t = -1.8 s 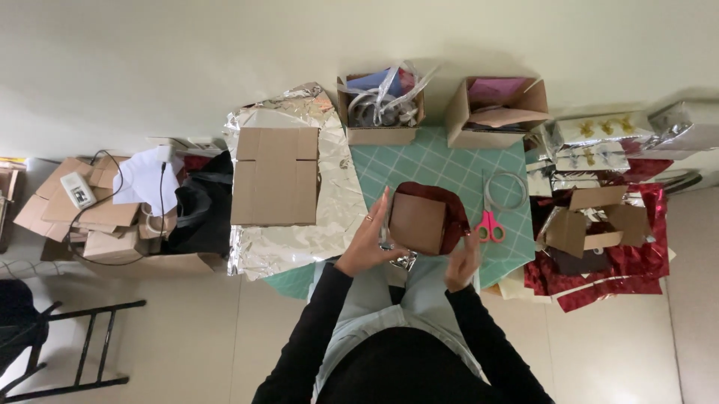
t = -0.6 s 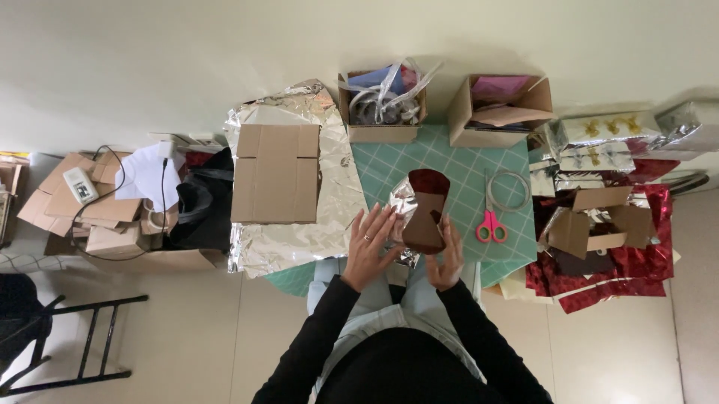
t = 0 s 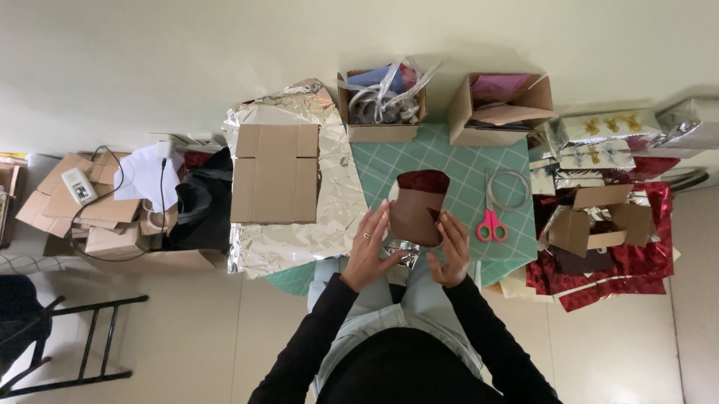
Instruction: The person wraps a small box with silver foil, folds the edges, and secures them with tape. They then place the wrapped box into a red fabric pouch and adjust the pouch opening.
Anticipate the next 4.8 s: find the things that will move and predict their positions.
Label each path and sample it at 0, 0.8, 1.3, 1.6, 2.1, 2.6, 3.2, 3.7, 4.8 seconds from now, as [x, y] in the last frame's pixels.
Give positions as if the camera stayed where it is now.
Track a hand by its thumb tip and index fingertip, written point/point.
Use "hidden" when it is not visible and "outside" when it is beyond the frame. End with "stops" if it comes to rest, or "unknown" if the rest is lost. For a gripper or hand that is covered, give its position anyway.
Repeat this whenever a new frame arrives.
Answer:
small cardboard box in silver and red foil: [417, 212] [425, 207] [421, 202] [420, 203] [420, 203] [420, 198] [422, 195] [420, 195] [416, 194]
left hand: [412, 251]/[390, 210] [425, 258]/[376, 219] [425, 253]/[396, 207] [445, 241]/[415, 227] [438, 231]/[412, 235] [437, 224]/[421, 223] [428, 214]/[422, 201] [435, 212]/[428, 195] [404, 213]/[377, 186]
right hand: [428, 254]/[439, 224] [449, 225]/[449, 211] [434, 232]/[457, 205] [430, 239]/[464, 205] [444, 244]/[464, 231] [407, 251]/[408, 243] [408, 242]/[410, 231] [407, 242]/[409, 227] [411, 240]/[410, 223]

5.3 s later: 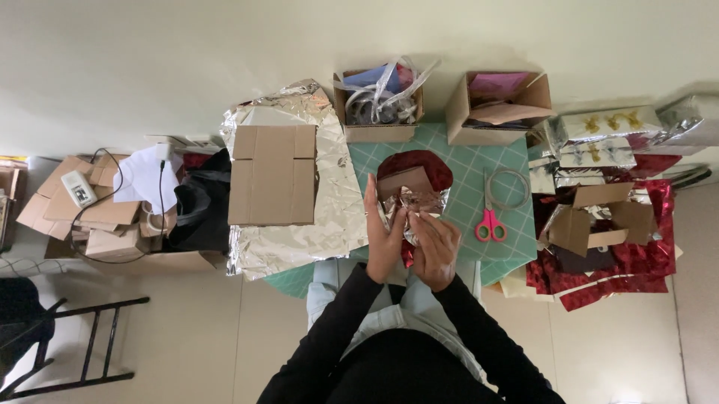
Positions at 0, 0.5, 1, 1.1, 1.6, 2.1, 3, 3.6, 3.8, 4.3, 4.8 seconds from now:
left hand: [402, 208]/[368, 177] [402, 207]/[369, 175] [405, 212]/[372, 178] [405, 212]/[371, 178] [405, 214]/[373, 178] [406, 217]/[374, 177] [407, 209]/[385, 161] [412, 203]/[393, 175] stops
right hand: [422, 238]/[409, 219] [423, 233]/[406, 215] [412, 203]/[418, 184] [402, 208]/[416, 183] [409, 203]/[413, 189] [413, 206]/[411, 195] [448, 174]/[433, 143] [454, 190]/[457, 168] [416, 192]/[425, 177] [414, 194]/[423, 189] [392, 200]/[403, 191]

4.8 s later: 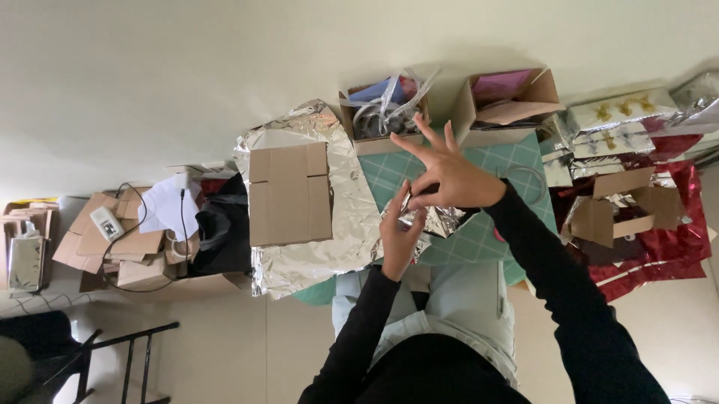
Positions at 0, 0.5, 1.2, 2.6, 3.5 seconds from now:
right hand: [406, 210]/[416, 200] [436, 192]/[439, 181] [424, 210]/[437, 201] [438, 173]/[445, 162] [433, 220]/[428, 205]

